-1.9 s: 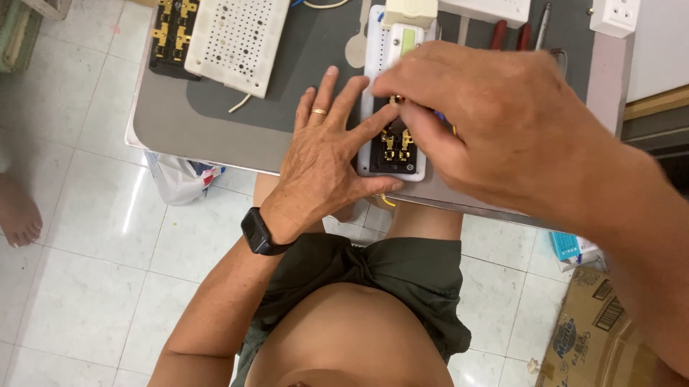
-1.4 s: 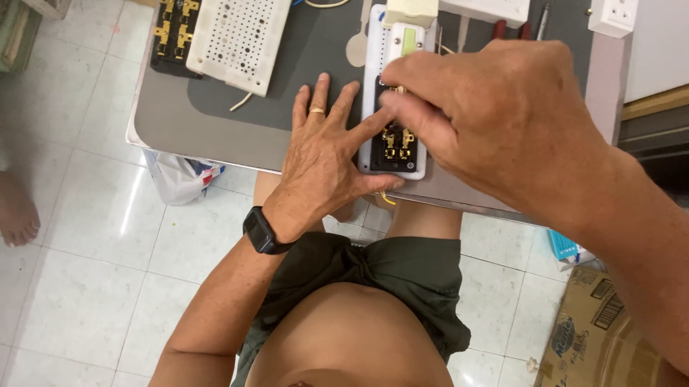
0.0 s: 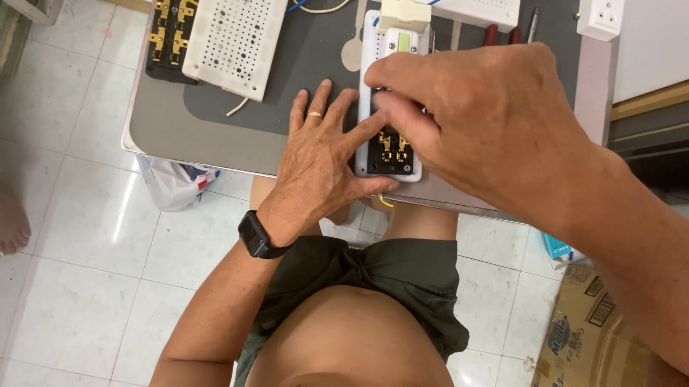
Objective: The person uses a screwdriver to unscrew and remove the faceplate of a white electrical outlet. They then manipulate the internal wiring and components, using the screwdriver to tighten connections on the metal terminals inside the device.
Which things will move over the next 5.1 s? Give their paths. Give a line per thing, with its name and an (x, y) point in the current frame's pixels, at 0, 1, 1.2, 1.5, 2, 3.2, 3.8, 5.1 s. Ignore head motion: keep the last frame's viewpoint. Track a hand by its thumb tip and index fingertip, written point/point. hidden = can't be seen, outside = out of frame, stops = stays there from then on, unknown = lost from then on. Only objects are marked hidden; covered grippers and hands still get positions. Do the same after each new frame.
white outlet board with switch and black socket: (392, 99) (406, 68) (399, 81) (395, 97) (395, 97) (394, 98) (398, 86) (392, 97)
left hand: (396, 182)/(385, 115) (405, 176)/(390, 121) (402, 171)/(384, 131) (397, 181)/(393, 111) (398, 182)/(387, 116) (397, 182)/(390, 114) (400, 180)/(395, 120) (391, 180)/(384, 115)
right hand: (390, 96)/(380, 90) (420, 98)/(365, 84) (395, 102)/(363, 83) (416, 97)/(372, 62) (391, 100)/(383, 49) (423, 94)/(389, 77) (409, 104)/(368, 83) (401, 98)/(397, 117)

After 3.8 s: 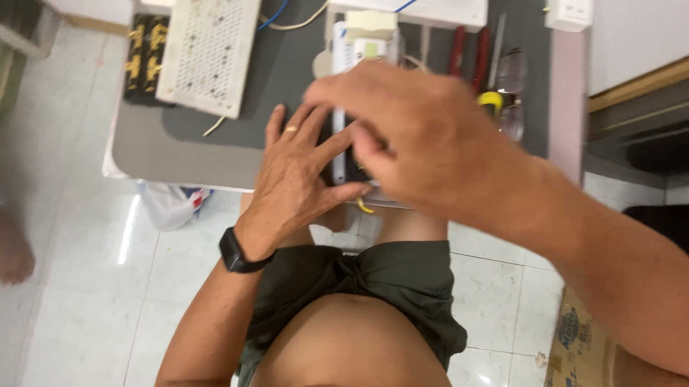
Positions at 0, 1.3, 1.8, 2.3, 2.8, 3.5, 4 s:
right hand: (363, 115)/(317, 99) (355, 110)/(353, 129) (346, 105)/(341, 79) (346, 116)/(308, 87) (319, 108)/(342, 94) (354, 106)/(329, 91) (362, 105)/(345, 98)

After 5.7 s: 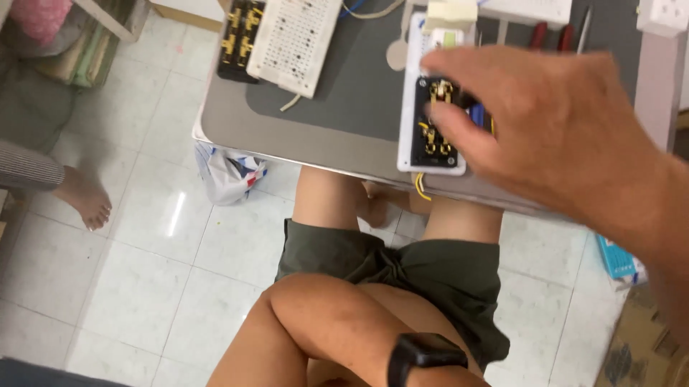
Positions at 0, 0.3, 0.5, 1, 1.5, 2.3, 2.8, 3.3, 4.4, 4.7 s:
left hand: (480, 347)/(469, 332) outside/(531, 372) (481, 278)/(456, 277) (440, 177)/(429, 106) (442, 176)/(428, 118) (437, 178)/(428, 115) (433, 178)/(424, 117) (436, 177)/(426, 117) (438, 199)/(445, 120) (438, 193)/(440, 121)
right hand: (443, 104)/(435, 67) (471, 83)/(431, 40) (484, 67)/(456, 50) (460, 99)/(416, 74) (434, 93)/(427, 60) (457, 112)/(416, 79) (441, 90)/(460, 83) (461, 102)/(409, 73) (413, 80)/(470, 106) (447, 92)/(431, 94)

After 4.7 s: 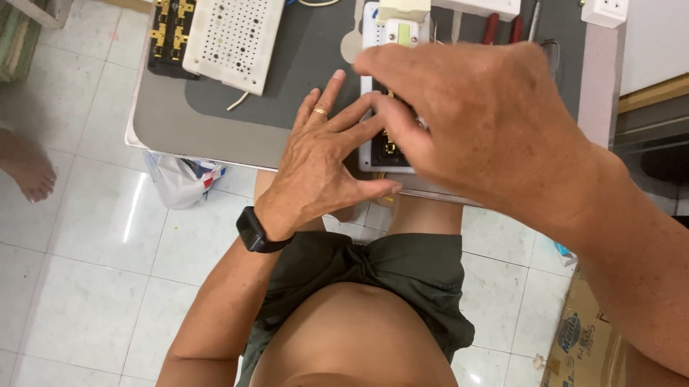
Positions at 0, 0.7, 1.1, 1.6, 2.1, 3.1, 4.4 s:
white outlet board with switch and black socket: (391, 89) (395, 91) (395, 92) (395, 88) (399, 74) (394, 88) (411, 83)
left hand: (398, 184)/(394, 110) (398, 179)/(393, 107) (396, 170)/(390, 110) (395, 169)/(392, 106) (398, 171)/(390, 116) (396, 169)/(389, 111) (401, 132)/(393, 135)
right hand: (398, 79)/(381, 82) (394, 89)/(369, 83) (383, 96)/(353, 77) (403, 75)/(375, 59) (351, 103)/(366, 52) (396, 101)/(358, 24) (439, 100)/(437, 48)

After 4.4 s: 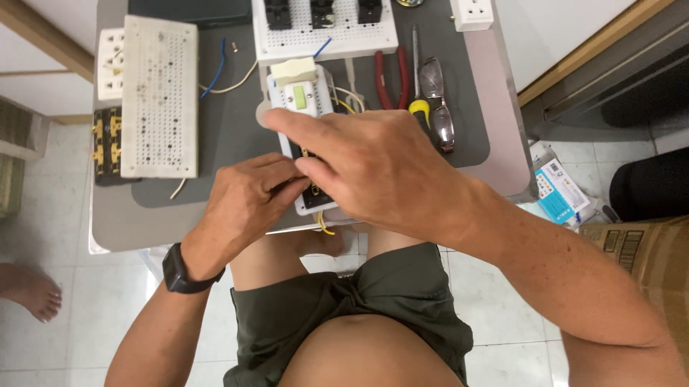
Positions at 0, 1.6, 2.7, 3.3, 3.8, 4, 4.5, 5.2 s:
black screwdriver with blue cap: hidden (506, 111) (504, 144) (374, 182) (348, 184) (334, 184) (341, 180) (350, 174)
white outlet board with switch and black socket: (305, 134) (327, 131) (307, 140) (311, 137) (306, 130) (309, 127) (307, 127) (314, 135)
left hand: (307, 177)/(303, 181) (304, 67)/(309, 60) (328, 220)/(283, 129) (332, 215)/(290, 129) (337, 204)/(297, 127) (327, 194)/(294, 126) (317, 187)/(293, 128) (343, 213)/(298, 129)
right hand: (306, 151)/(272, 120) (529, 115)/(532, 100) (550, 145)/(531, 129) (378, 163)/(381, 153) (320, 170)/(290, 162) (303, 186)/(290, 194) (275, 192)/(257, 204) (352, 162)/(332, 138)

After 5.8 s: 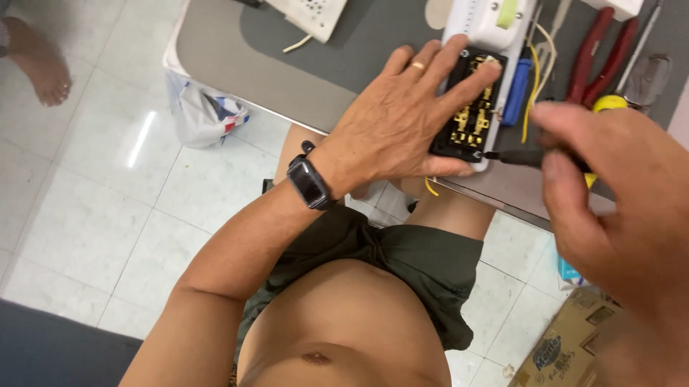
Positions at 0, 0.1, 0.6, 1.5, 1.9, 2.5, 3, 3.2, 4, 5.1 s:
black screwdriver with blue cap: (533, 158) (526, 164) (522, 160) (559, 155) (535, 159) (546, 161) (544, 165) (531, 162) (554, 165) (585, 173)
white outlet board with switch and black socket: (479, 73) (477, 72) (475, 74) (477, 79) (476, 81) (477, 83) (475, 84) (477, 83) (484, 77) (496, 71)
left hand: (474, 171)/(496, 67) (475, 171)/(493, 67) (457, 180)/(488, 75) (456, 178)/(486, 77) (449, 183)/(484, 68) (449, 183)/(481, 65) (449, 183)/(481, 69) (451, 180)/(482, 69) (445, 181)/(489, 73) (496, 173)/(498, 165)
right hand: (559, 156)/(532, 127) (540, 163)/(521, 131) (545, 145)/(516, 116) (539, 137)/(535, 109) (540, 149)/(531, 109) (539, 156)/(534, 104) (570, 165)/(536, 119) (549, 158)/(546, 108) (579, 153)/(556, 115) (559, 155)/(575, 115)

